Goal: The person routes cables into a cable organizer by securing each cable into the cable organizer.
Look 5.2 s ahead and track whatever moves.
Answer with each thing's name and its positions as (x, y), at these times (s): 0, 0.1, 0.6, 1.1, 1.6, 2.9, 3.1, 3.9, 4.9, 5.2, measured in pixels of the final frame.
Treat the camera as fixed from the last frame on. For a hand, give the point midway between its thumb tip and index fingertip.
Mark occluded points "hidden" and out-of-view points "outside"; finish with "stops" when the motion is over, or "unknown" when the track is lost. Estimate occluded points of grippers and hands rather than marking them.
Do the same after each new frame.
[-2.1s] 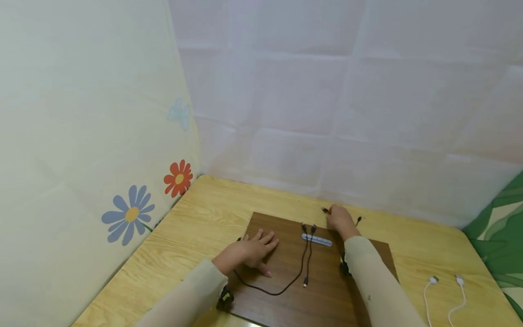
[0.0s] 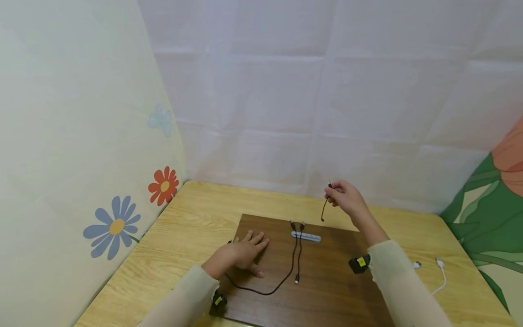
short black USB cable: (324, 203) (324, 204) (325, 210) (328, 217) (327, 223) (319, 233) (318, 235) (315, 239) (305, 243) (305, 246)
right hand: (330, 190) (330, 191) (328, 194) (329, 197) (327, 202) (315, 213) (315, 213) (315, 215) (308, 228) (308, 231)

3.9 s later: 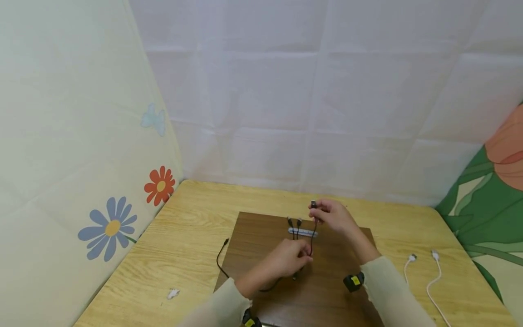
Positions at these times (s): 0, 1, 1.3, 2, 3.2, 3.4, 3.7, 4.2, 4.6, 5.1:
short black USB cable: (313, 235) (304, 239) (303, 242) (304, 245) stops
left hand: (314, 262) (300, 268) (303, 271) (307, 271) (312, 276) stops
right hand: (313, 211) (306, 224) (305, 227) (306, 228) (309, 228) stops

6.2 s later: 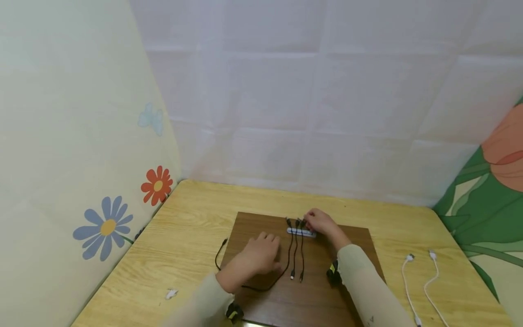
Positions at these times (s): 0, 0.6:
left hand: (284, 257) (266, 254)

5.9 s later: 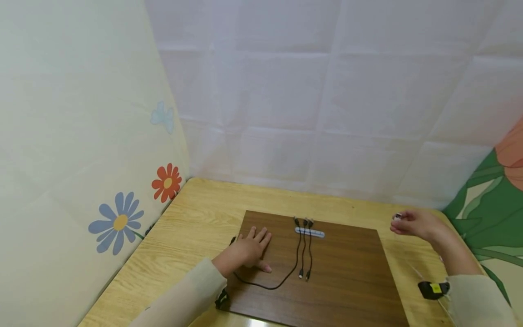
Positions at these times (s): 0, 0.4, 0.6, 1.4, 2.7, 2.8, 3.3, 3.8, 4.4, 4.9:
short white USB cable: (405, 257) (390, 240) (386, 228) (375, 228) (351, 227) (350, 227) (346, 228) (342, 232) (332, 234) (324, 237)
right hand: (401, 224) (392, 215) (389, 211) (376, 204) (352, 203) (351, 203) (347, 204) (344, 207) (335, 209) (327, 211)

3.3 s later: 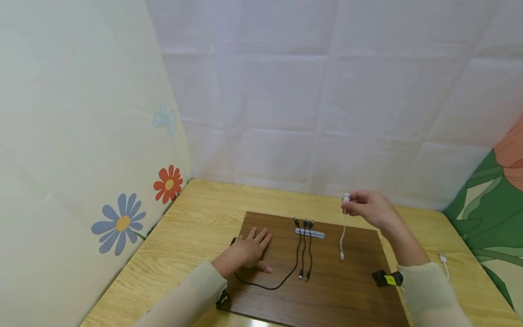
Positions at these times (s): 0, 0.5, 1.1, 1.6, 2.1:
short white USB cable: (344, 229) (340, 232) (330, 235) (322, 237) hidden
right hand: (345, 204) (342, 207) (333, 209) (325, 212) unknown

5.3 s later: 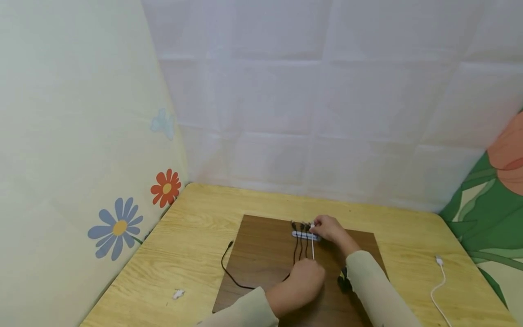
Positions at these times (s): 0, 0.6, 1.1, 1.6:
left hand: (320, 282) (325, 282) (321, 281) (292, 262)
right hand: (317, 232) (317, 233) (319, 229) (328, 225)

